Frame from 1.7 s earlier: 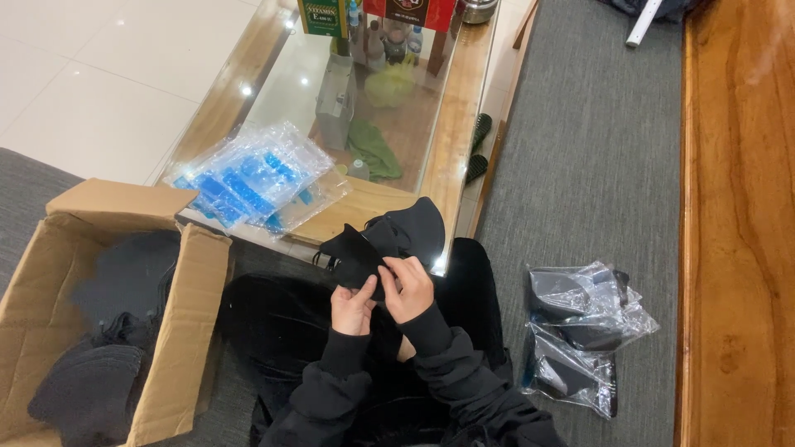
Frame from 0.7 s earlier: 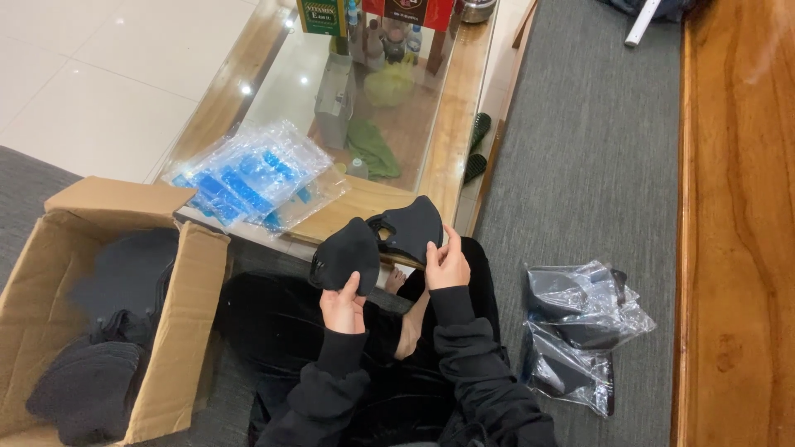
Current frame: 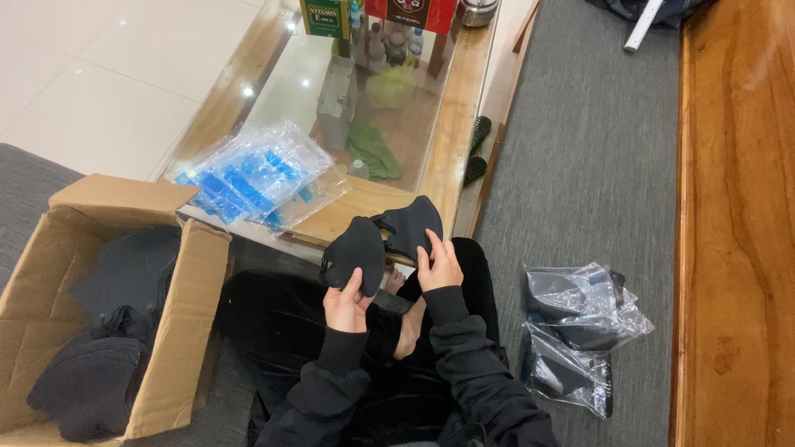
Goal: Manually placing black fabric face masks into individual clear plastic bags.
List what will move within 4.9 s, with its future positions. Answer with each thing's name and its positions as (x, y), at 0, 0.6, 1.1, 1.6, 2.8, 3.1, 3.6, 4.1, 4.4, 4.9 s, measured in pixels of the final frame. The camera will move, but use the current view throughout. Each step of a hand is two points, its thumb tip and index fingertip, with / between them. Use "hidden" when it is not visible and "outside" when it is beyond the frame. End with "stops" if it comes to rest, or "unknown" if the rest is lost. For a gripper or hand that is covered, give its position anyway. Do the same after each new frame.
small bunch of black face masks: (353, 257) (355, 255) (372, 262) (369, 270) (342, 254) (345, 255) (351, 258) (360, 255) (378, 262) (379, 267)
black fabric face mask: hidden hidden hidden (376, 263) (413, 223) stops
left hand: (359, 270)/(353, 264) (357, 269)/(357, 267) (375, 275)/(373, 271) (378, 278)/(376, 276) (353, 272)/(340, 264) (355, 273)/(343, 267) (362, 273)/(349, 266) (367, 273)/(357, 266) (385, 277)/(377, 272) (389, 281)/(381, 276)
right hand: (420, 248)/(426, 232) (419, 247)/(426, 231) (412, 244)/(413, 228) (393, 253)/(397, 249) (432, 243)/(440, 235) (430, 247)/(444, 228) (427, 250)/(436, 229) (428, 245)/(434, 227) (404, 244)/(413, 222) (400, 244)/(407, 235)

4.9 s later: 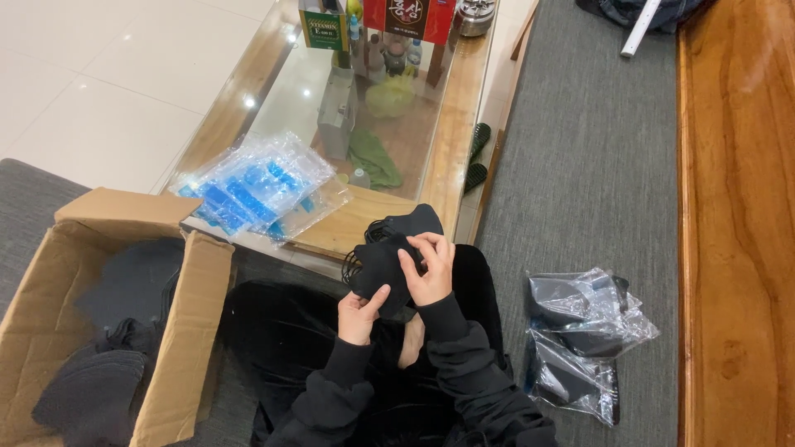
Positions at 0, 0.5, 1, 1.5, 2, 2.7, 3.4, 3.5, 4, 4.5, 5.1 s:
small bunch of black face masks: (378, 273) (358, 272) (354, 259) (338, 263) (342, 261) (356, 262) (377, 273) (375, 275) (350, 267) (338, 266) (346, 265)
black fabric face mask: (383, 267) (362, 267) (353, 271) (406, 228) (412, 232) (413, 229) (413, 229) (413, 229) (413, 229) hidden hidden
black fabric face mask: hidden hidden hidden hidden hidden hidden (382, 267) (379, 270) (350, 261) (405, 228) (409, 234)
left hand: (388, 287)/(380, 282) (372, 284)/(364, 280) (367, 284)/(356, 277) (349, 281)/(336, 274) (353, 278)/(340, 271) (364, 279)/(352, 272) (385, 287)/(377, 282) (385, 286)/(375, 282) (366, 283)/(356, 282) (350, 278)/(336, 274) (358, 276)/(344, 271)
right hand: (398, 251)/(405, 241) (376, 272)/(384, 268) (384, 271)/(380, 267) (425, 251)/(426, 247) (434, 253)/(444, 238) (424, 256)/(432, 236) (398, 255)/(402, 243) (393, 258)/(397, 253) (374, 279)/(376, 274) (421, 252)/(423, 246) (430, 254)/(441, 236)

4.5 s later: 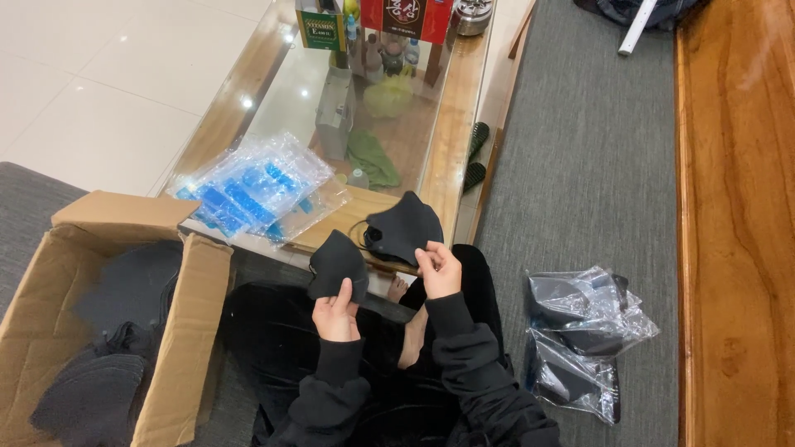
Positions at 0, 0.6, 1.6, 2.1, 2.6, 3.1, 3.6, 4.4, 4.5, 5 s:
stack of black face masks: (404, 246) (404, 246) (404, 246) (404, 246) (404, 246) (404, 246) (407, 236) (411, 235) stops
small bunch of black face masks: (337, 267) (344, 266) (354, 265) (358, 264) (355, 268) (409, 233) hidden hidden hidden hidden
left hand: (349, 279)/(335, 275) (357, 277)/(342, 272) (361, 281)/(347, 274) (365, 283)/(350, 279) (365, 281)/(353, 280) (363, 280)/(350, 273) (363, 281)/(350, 273) (392, 245)/(372, 203) (394, 247)/(378, 202) (399, 251)/(406, 215)
right hand: (420, 253)/(421, 247) (428, 255)/(440, 236) (416, 257)/(422, 243) (407, 259)/(404, 252) (379, 275)/(376, 270) (423, 253)/(436, 241) (413, 250)/(446, 228) (401, 257)/(429, 232) (400, 259)/(431, 225) (404, 251)/(423, 228)

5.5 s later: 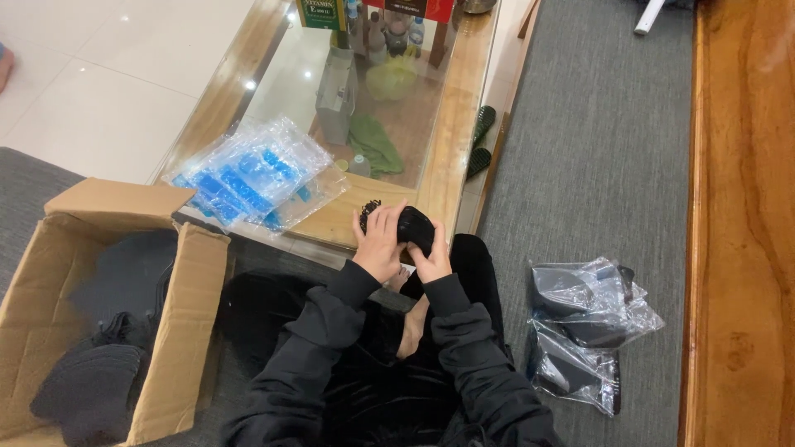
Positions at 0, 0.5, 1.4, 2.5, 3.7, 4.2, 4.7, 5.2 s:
stack of black face masks: (404, 226) (402, 229) (400, 229) (390, 241) (414, 232) (425, 231) (423, 232) (429, 232)
clear plastic bag with blue print: hidden hidden hidden (278, 162) (326, 169) (283, 160) (281, 168) (340, 182)
clear plastic bag with blue print: hidden hidden hidden (266, 164) (309, 170) (275, 156) (291, 168) (304, 164)
left hand: (403, 244)/(405, 200) (398, 239)/(411, 208) (389, 246)/(405, 207) (362, 222)/(373, 213) (318, 205)/(330, 192) (274, 182)/(283, 168) (277, 202)/(277, 194) (328, 208)/(344, 189)
right hand: (409, 243)/(420, 222) (417, 242)/(421, 221) (412, 244)/(421, 221) (390, 238)/(419, 230) (420, 234)/(429, 232) (432, 233)/(438, 229) (429, 233)/(436, 229) (436, 231)/(443, 229)

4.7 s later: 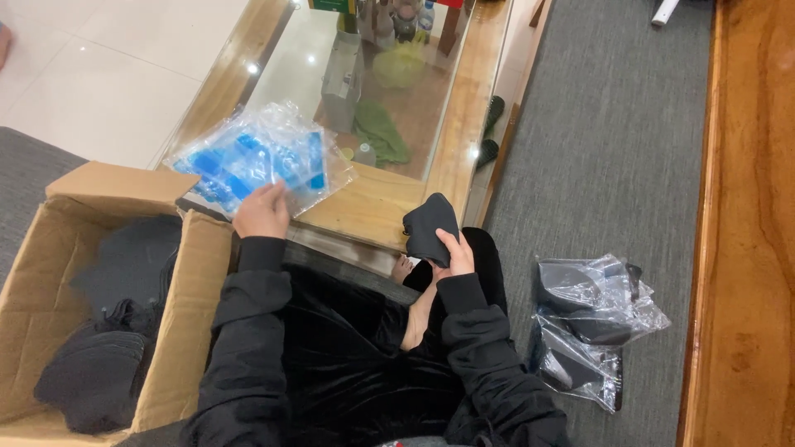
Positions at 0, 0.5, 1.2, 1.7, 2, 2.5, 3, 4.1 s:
clear plastic bag with blue print: (286, 159) (347, 176) (380, 212) (386, 208) (405, 197) (423, 211) (421, 235) (425, 220)
left hand: (281, 194)/(282, 186) (334, 202)/(351, 183) (414, 237)/(410, 229) (401, 225)/(402, 221) (415, 233)/(417, 226) (405, 241)/(351, 217) (421, 252)/(419, 240) (401, 239)/(368, 191)
right hand: (437, 229)/(443, 225) (444, 227)/(450, 225) (440, 230)/(451, 225) (435, 237)/(446, 231) (435, 241)/(445, 228) (440, 234)/(449, 225) (431, 231)/(439, 216) (413, 249)/(437, 219)

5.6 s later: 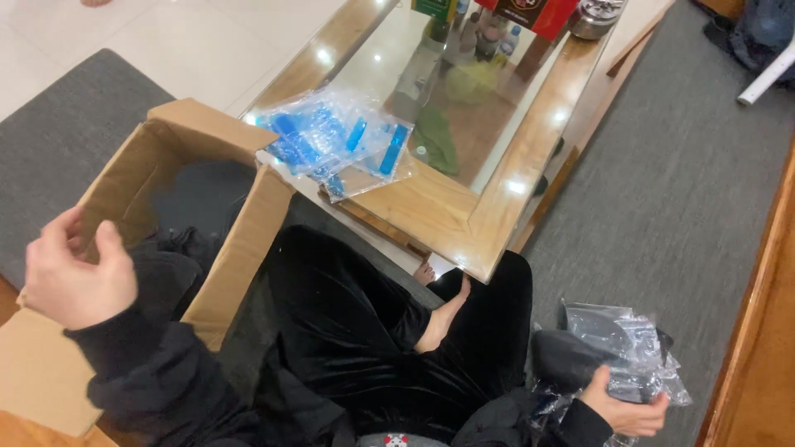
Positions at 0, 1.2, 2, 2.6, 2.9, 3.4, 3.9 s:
stack of black face masks: (159, 283) (146, 302) (435, 239) (453, 226) (453, 228) (453, 231) (463, 222)
left hand: (104, 233)/(77, 213) (152, 305)/(128, 272) (422, 250)/(434, 222) (456, 241)/(465, 208) (455, 244)/(467, 205) (450, 240)/(471, 208) (457, 258)/(430, 245)
right hand: (609, 370)/(660, 392) (479, 301)/(479, 292) (426, 254)/(440, 219) (451, 241)/(469, 225) (458, 245)/(474, 222) (463, 245)/(473, 224) (475, 233)/(484, 223)

